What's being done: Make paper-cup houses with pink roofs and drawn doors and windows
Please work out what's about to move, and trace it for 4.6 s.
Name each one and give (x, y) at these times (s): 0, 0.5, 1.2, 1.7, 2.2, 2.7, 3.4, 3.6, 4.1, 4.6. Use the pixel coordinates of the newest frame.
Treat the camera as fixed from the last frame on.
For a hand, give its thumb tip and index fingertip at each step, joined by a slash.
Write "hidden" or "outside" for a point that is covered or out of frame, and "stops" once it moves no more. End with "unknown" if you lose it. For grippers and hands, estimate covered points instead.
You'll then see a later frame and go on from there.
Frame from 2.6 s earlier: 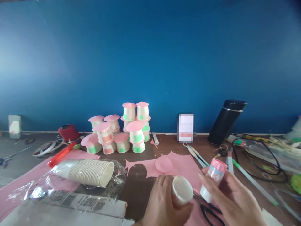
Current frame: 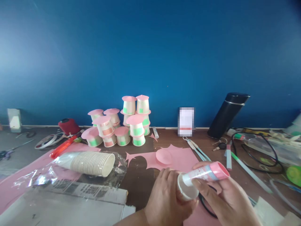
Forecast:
pink and white glue stick: (206, 174) (204, 171) (208, 172) (207, 172) (202, 172) (193, 172) (223, 159) (230, 156) (221, 163) (223, 162)
left hand: (189, 197)/(185, 183) (189, 198)/(183, 183) (189, 197)/(183, 182) (189, 198)/(183, 182) (188, 199)/(184, 181) (184, 198)/(184, 181) (187, 199)/(183, 180) (190, 206)/(183, 179) (182, 187)/(172, 162) (158, 162)/(165, 167)
right hand: (195, 177)/(191, 176) (193, 177)/(193, 173) (197, 176)/(194, 170) (196, 176)/(195, 171) (192, 176)/(190, 172) (184, 175)/(186, 173) unknown

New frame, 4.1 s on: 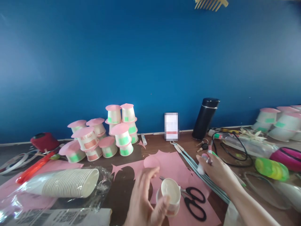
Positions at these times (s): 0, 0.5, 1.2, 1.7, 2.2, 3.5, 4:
pink paper cone roof: (152, 163) (154, 164) (158, 167) (165, 173) (166, 171) (169, 172) (173, 184)
left hand: (166, 195)/(157, 169) (144, 171)/(152, 175) (150, 165)/(147, 165) (153, 169)/(151, 171) (155, 170)/(152, 171) (159, 173)/(156, 172) (161, 180)/(158, 180)
right hand: (198, 155)/(201, 158) (198, 155)/(200, 156) (197, 154)/(201, 153) (194, 158)/(194, 163) (179, 183)/(182, 186) (179, 185)/(178, 187) (185, 168)/(188, 184)

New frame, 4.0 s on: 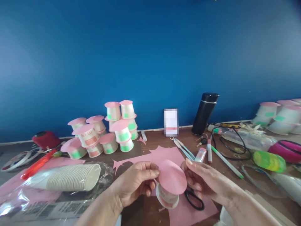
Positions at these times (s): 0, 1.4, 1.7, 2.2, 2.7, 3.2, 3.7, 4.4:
white paper cup with red drawn door and windows: (167, 198) (167, 198) (167, 198) (167, 198) (167, 198) (167, 198) (170, 206) (169, 204)
pink paper cone roof: (172, 177) (170, 183) stops
left hand: (160, 173)/(157, 173) (159, 179)/(157, 176) (160, 180)/(158, 177) (162, 179)/(158, 178) (166, 181)/(162, 180) (166, 181)/(162, 179) stops
right hand: (184, 161)/(187, 176) (178, 175)/(186, 182) (177, 176)/(187, 183) (177, 176)/(187, 184) (177, 176)/(185, 184) (177, 178)/(185, 184) (176, 179)/(184, 183) (172, 190)/(167, 158)

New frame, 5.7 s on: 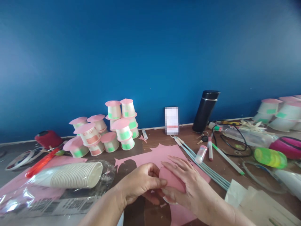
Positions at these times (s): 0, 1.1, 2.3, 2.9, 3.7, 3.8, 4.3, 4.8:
left hand: (170, 181)/(161, 178) (166, 166)/(163, 172) (172, 183)/(163, 176) (173, 186)/(165, 174) (173, 186)/(165, 175) (173, 187)/(165, 176) stops
right hand: (165, 190)/(163, 164) (165, 190)/(163, 163) (175, 183)/(171, 156) (177, 182)/(173, 157) (177, 169)/(174, 157) (177, 165)/(174, 156) (175, 168)/(168, 162) (173, 176)/(163, 169)

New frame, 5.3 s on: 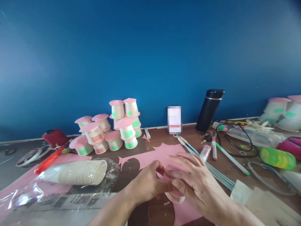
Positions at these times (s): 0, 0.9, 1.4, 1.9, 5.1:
right hand: (174, 179)/(166, 172) (179, 188)/(172, 159) outside/(180, 158) (189, 212)/(180, 160) (182, 175)/(175, 154)

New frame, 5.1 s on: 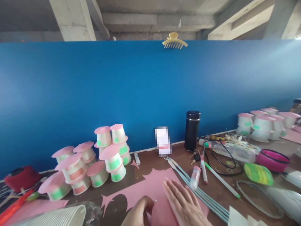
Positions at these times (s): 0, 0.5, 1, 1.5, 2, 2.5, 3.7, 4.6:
white paper cup with red drawn door and windows: hidden hidden hidden (157, 200) (155, 200) (160, 211) (153, 207) (149, 211)
pink paper cone roof: (162, 212) (165, 215) (166, 214) (150, 182) (151, 178) (158, 183) (153, 188) (153, 191)
right hand: (174, 210)/(164, 184) (184, 224)/(170, 178) outside/(168, 179) (166, 206)/(170, 169) (171, 202)/(172, 171) (167, 217)/(163, 182) outside/(161, 182) outside/(171, 178)

